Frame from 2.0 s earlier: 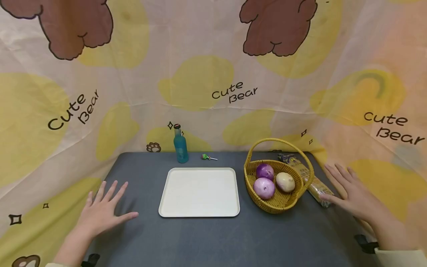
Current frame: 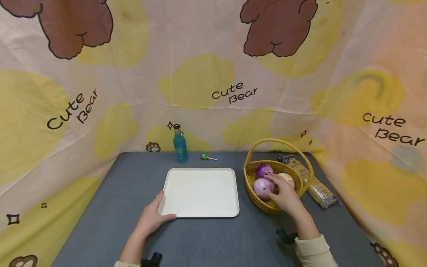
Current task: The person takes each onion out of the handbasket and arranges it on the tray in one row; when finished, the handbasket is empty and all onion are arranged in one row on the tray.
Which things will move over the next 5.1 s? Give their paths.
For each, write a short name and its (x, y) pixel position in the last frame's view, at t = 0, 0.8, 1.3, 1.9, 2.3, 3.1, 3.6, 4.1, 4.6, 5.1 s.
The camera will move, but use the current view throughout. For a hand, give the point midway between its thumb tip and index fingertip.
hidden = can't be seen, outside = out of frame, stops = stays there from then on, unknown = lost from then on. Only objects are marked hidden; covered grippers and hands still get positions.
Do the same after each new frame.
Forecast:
light purple onion: (264, 188) (262, 189) (261, 180) (241, 176) (232, 176) (217, 178) (211, 178) (203, 178) (192, 179) (183, 182)
right hand: (263, 185) (260, 188) (258, 181) (238, 178) (229, 177) (214, 178) (207, 179) (199, 179) (188, 180) (178, 182)

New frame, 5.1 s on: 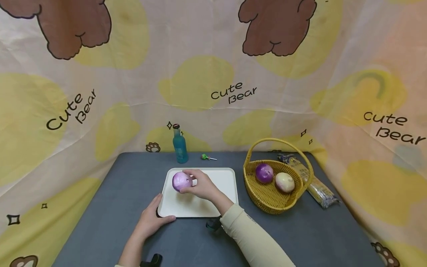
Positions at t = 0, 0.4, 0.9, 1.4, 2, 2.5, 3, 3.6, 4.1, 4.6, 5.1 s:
right hand: (178, 182) (173, 183) (171, 185) (171, 183) (178, 177) (189, 174) (203, 171) (223, 170) (244, 166) (262, 166) (274, 166)

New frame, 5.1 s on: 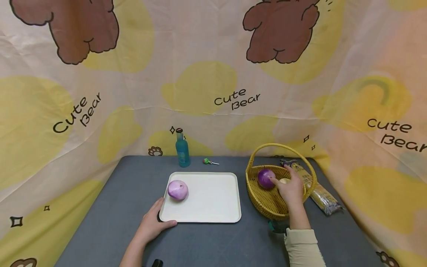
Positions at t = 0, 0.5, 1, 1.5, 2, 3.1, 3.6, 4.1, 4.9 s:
white onion: (286, 184) (285, 184) (285, 183) (282, 177) (267, 175) (233, 175) (219, 180) (207, 184) (199, 188)
right hand: (277, 171) (281, 182) (282, 183) (278, 174) (262, 173) (227, 174) (214, 180) (201, 183) (193, 187)

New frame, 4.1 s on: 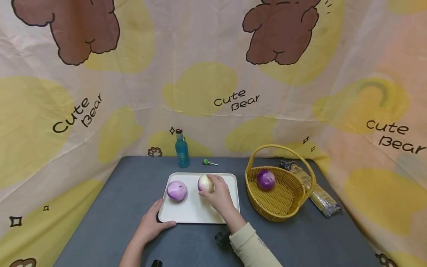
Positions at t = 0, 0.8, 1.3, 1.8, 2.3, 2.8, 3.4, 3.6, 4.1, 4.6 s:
white onion: (206, 185) (198, 188) (195, 191) stops
right hand: (201, 184) (192, 188) (191, 189) (196, 184) (207, 178) (218, 174) (237, 172) (243, 172) (258, 171) (263, 173)

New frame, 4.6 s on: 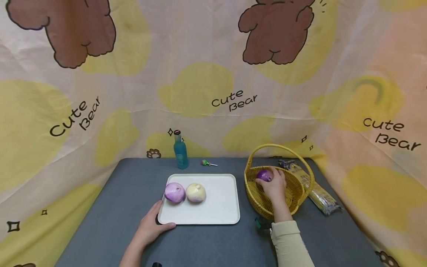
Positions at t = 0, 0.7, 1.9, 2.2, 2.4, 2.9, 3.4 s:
dark purple onion: (265, 177) (265, 178) (247, 173) (239, 174) (233, 177) (222, 185) (218, 192)
right hand: (262, 173) (263, 177) (244, 172) (236, 173) (230, 176) (218, 184) (214, 191)

